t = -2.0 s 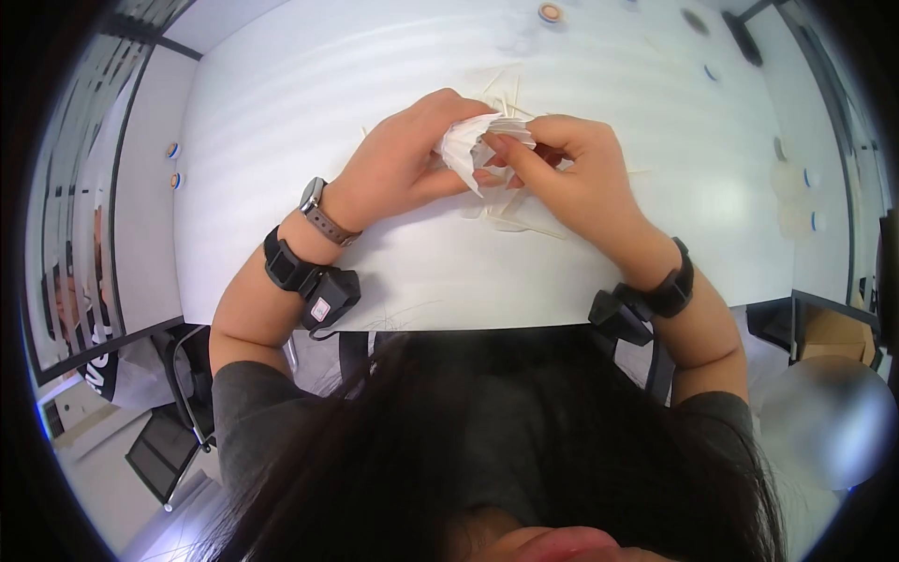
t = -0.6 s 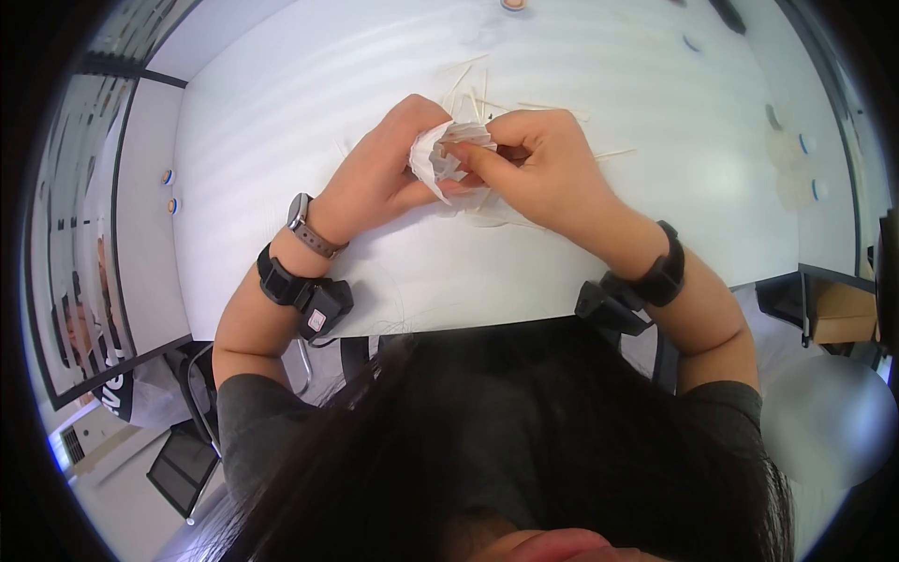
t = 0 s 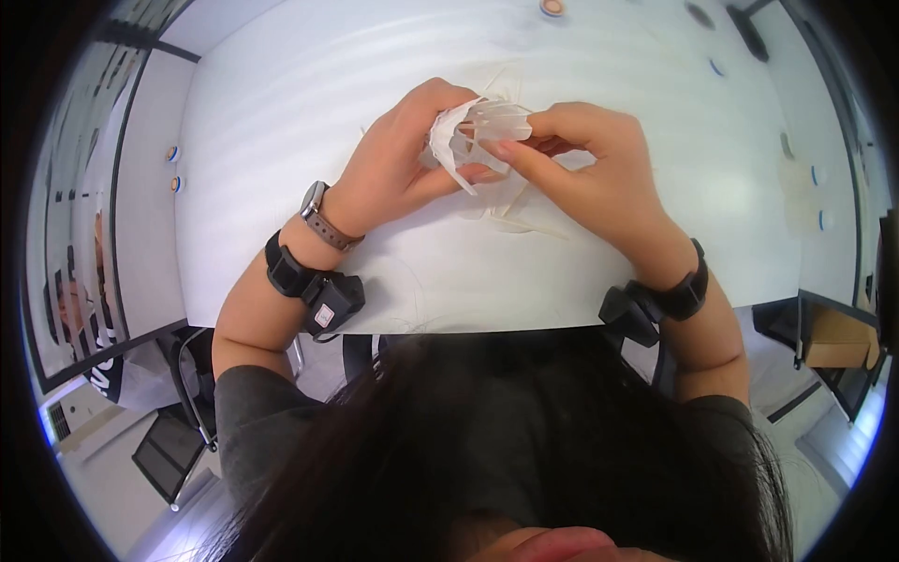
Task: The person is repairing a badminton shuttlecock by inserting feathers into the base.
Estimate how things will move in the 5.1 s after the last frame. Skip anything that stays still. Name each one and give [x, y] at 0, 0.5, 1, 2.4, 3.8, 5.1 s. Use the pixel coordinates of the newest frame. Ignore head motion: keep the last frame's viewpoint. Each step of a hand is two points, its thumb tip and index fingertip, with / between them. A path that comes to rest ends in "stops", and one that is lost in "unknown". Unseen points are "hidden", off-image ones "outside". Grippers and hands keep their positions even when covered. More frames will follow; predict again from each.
white feather shuttlecock: [472, 136] [440, 83] [411, 66] [461, 132] [445, 121] [437, 118]
white feather: hidden hidden hidden [516, 130] [549, 141] hidden
left hand: [481, 179]/[479, 102] [467, 124]/[441, 66] [456, 96]/[418, 53] [458, 139]/[470, 110] [441, 128]/[461, 97] [490, 156]/[481, 115]
right hand: [503, 151]/[514, 137] [519, 157]/[521, 141] [515, 168]/[518, 128] [537, 146]/[542, 145] [595, 147]/[571, 120] [495, 174]/[491, 85]

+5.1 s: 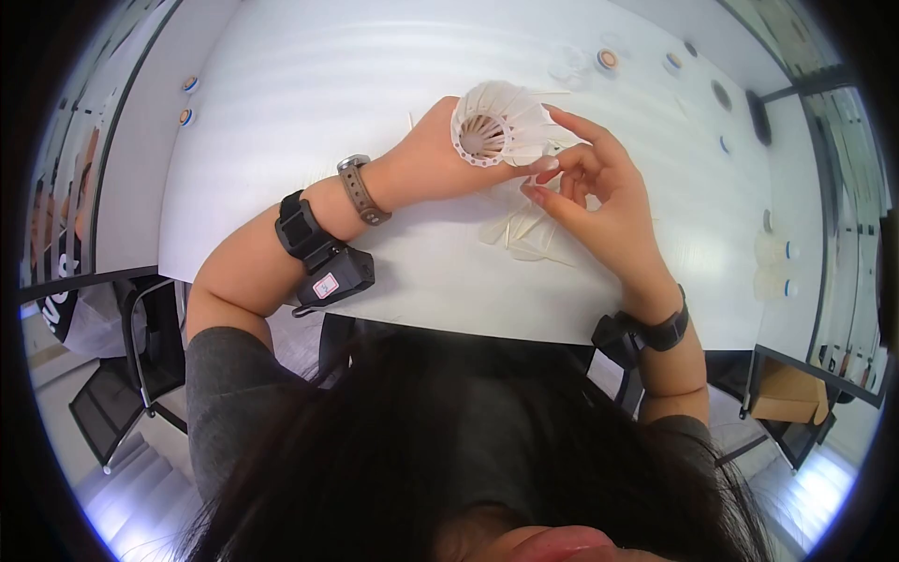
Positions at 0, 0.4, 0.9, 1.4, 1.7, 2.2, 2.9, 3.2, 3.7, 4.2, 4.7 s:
white feather shuttlecock: [496, 126] [487, 115] [470, 94] [471, 95] [491, 121] [477, 102] [476, 106] [450, 70] [511, 120] [510, 140] [526, 175]
white feather: hidden hidden [529, 149] [551, 132] [544, 156] [542, 171] [543, 168] [546, 156] [599, 171] [579, 170] [573, 177]
left hand: [536, 175]/[533, 136] [538, 160]/[522, 132] [534, 127]/[505, 118] [538, 125]/[532, 116] [540, 157]/[523, 143] [540, 155]/[537, 130] [540, 153]/[522, 158] [520, 111]/[510, 108] [527, 158]/[530, 125] [525, 161]/[533, 123] [527, 181]/[553, 150]
right hand: [534, 191]/[552, 113] [528, 196]/[536, 121] [542, 170]/[551, 168] [556, 164]/[554, 164] [536, 182]/[545, 182] [532, 191]/[536, 196] [529, 197]/[531, 197] [540, 178]/[550, 181] [573, 173]/[573, 152] [563, 170]/[563, 153] [542, 181]/[546, 178]

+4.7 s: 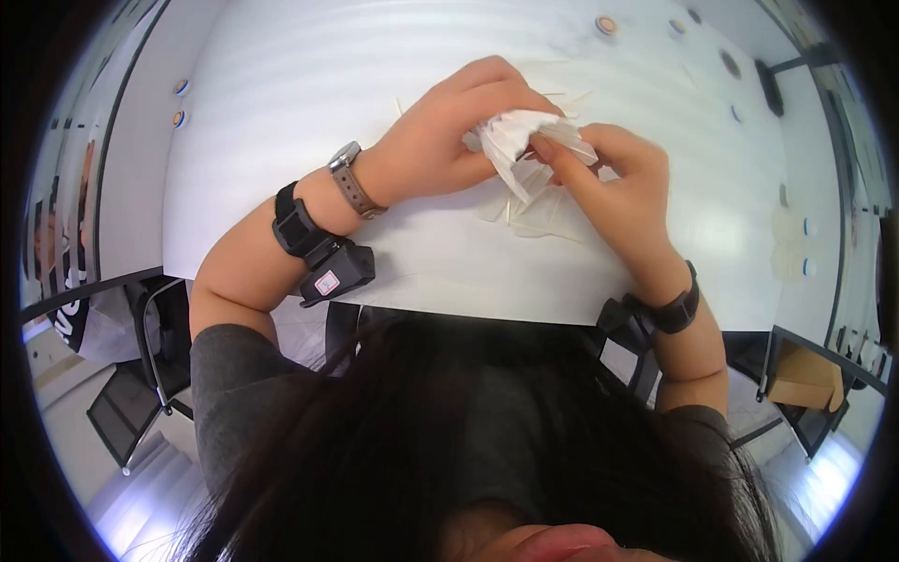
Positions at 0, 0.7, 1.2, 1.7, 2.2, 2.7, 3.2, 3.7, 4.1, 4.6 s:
white feather shuttlecock: [523, 146] [518, 127] [517, 132] [517, 134] [520, 133] [519, 99] [529, 126] [529, 121] [528, 117] [531, 127]
white feather: [573, 146] [568, 146] [564, 147] [559, 141] [553, 136] hidden hidden hidden hidden hidden
left hand: [524, 152]/[550, 117] [508, 146]/[537, 114] [510, 152]/[533, 117] [512, 149]/[532, 118] [518, 147]/[531, 116] [499, 123]/[517, 72] [499, 129]/[543, 79] [501, 127]/[535, 77] [499, 125]/[539, 72] [504, 133]/[531, 37]
right hand: [539, 151]/[544, 148] [547, 147]/[553, 148] [545, 148]/[557, 154] [539, 145]/[550, 157] [534, 140]/[551, 158] [595, 108]/[595, 136] [542, 133]/[538, 131] [561, 131]/[559, 131] [584, 126]/[577, 119] [550, 132]/[552, 85]

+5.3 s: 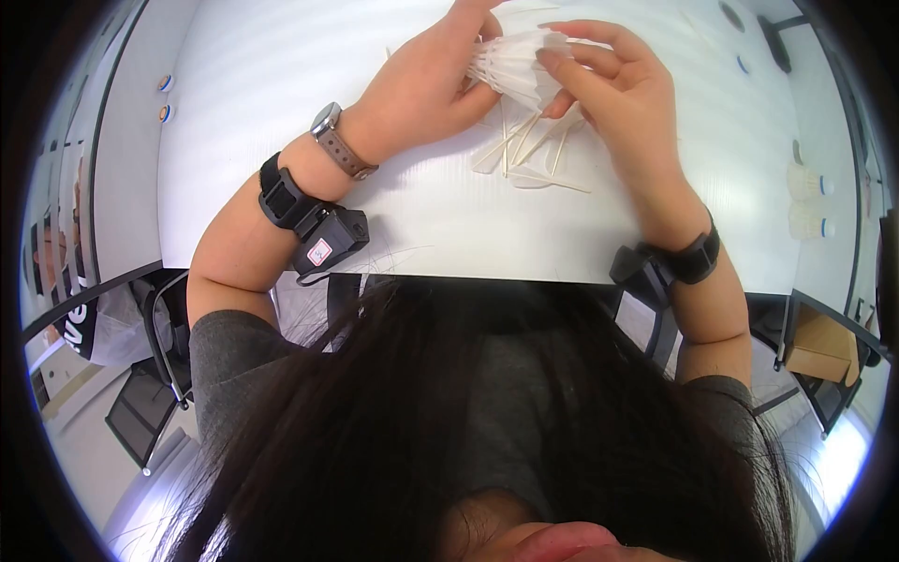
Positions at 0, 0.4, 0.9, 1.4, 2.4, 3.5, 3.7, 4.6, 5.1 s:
white feather shuttlecock: [520, 67] [522, 65] [520, 53] [514, 52] [419, 6] outside outside outside outside
left hand: [496, 73]/outside [492, 72]/outside [485, 70]/outside [502, 86]/outside [446, 8]/outside outside outside outside [475, 11]/[463, 5]
right hand: [555, 63]/[553, 34] [568, 57]/[566, 36] [582, 46]/[571, 24] [577, 60]/[552, 42] [526, 133]/[516, 104] [555, 151]/[543, 141] [553, 180]/[540, 166] [565, 189]/[502, 133] [704, 108]/outside

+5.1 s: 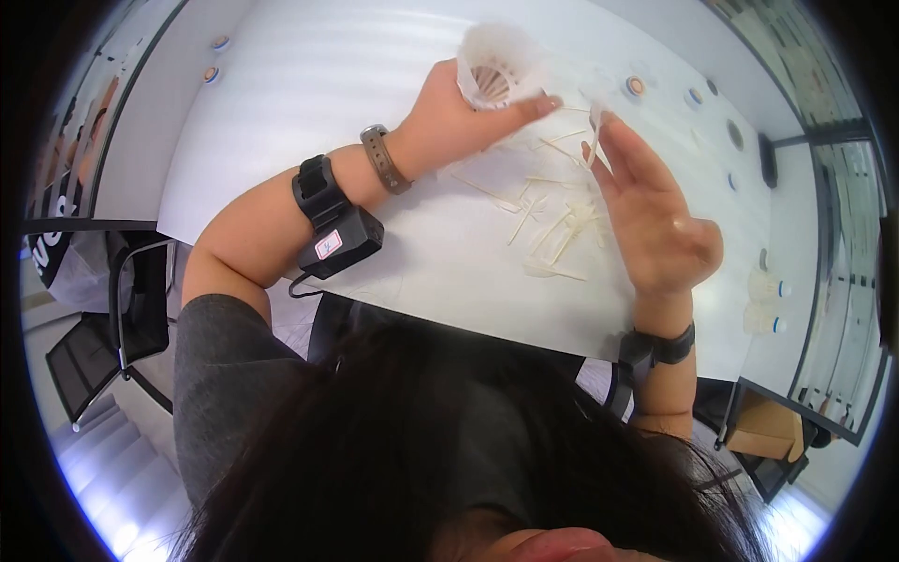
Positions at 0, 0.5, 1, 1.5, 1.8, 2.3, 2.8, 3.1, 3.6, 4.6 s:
white feather shuttlecock: [497, 67] [526, 118] [525, 103] [536, 149] [531, 143] [532, 145] [527, 145] [524, 131] [540, 107] [556, 153]
white feather: [596, 132] [572, 134] [576, 107] [591, 160] [609, 162] [602, 158] [606, 161] [599, 155] [635, 167] [612, 185]
left hand: [540, 106]/[532, 96] [546, 160]/[547, 125] [556, 152]/[552, 118] [540, 198]/[552, 160] [549, 191]/[549, 161] [539, 177]/[549, 147] [540, 173]/[543, 150] [529, 162]/[540, 144] [556, 155]/[559, 103] [556, 180]/[572, 133]
right hand: [692, 231]/[615, 122] [688, 245]/[587, 118] [690, 237]/[597, 119] [571, 178]/[568, 153] [590, 170]/[581, 156] [617, 153]/[596, 154] [642, 155]/[611, 142] [623, 154]/[590, 137] [618, 165]/[611, 153] [593, 186]/[595, 175]

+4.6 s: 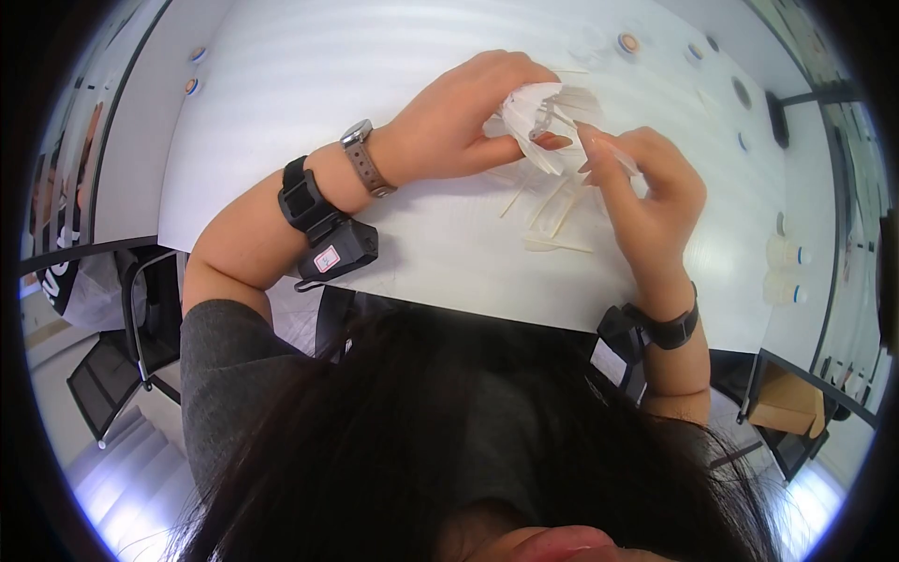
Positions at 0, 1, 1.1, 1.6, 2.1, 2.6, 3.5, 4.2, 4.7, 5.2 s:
white feather shuttlecock: [542, 118] [545, 132] [546, 132] [546, 134] [546, 133] [544, 141] [551, 119] [544, 141] [543, 144] [543, 134]
white feather: [607, 148] [589, 149] [590, 148] [591, 147] [591, 146] [583, 148] [585, 136] stops
left hand: [545, 146]/[558, 94] [529, 153]/[553, 100] [530, 153]/[554, 101] [526, 158]/[552, 101] [527, 157]/[554, 102] [531, 164]/[556, 109] [539, 154]/[551, 101] [531, 183]/[552, 106] [526, 190]/[553, 111] [530, 181]/[547, 104]
right hand: [586, 150]/[587, 137] [575, 152]/[567, 155] [576, 155]/[571, 155] [578, 154]/[569, 156] [576, 153]/[571, 158] [567, 154]/[561, 161] [572, 140]/[561, 153] [593, 140]/[584, 140] stops

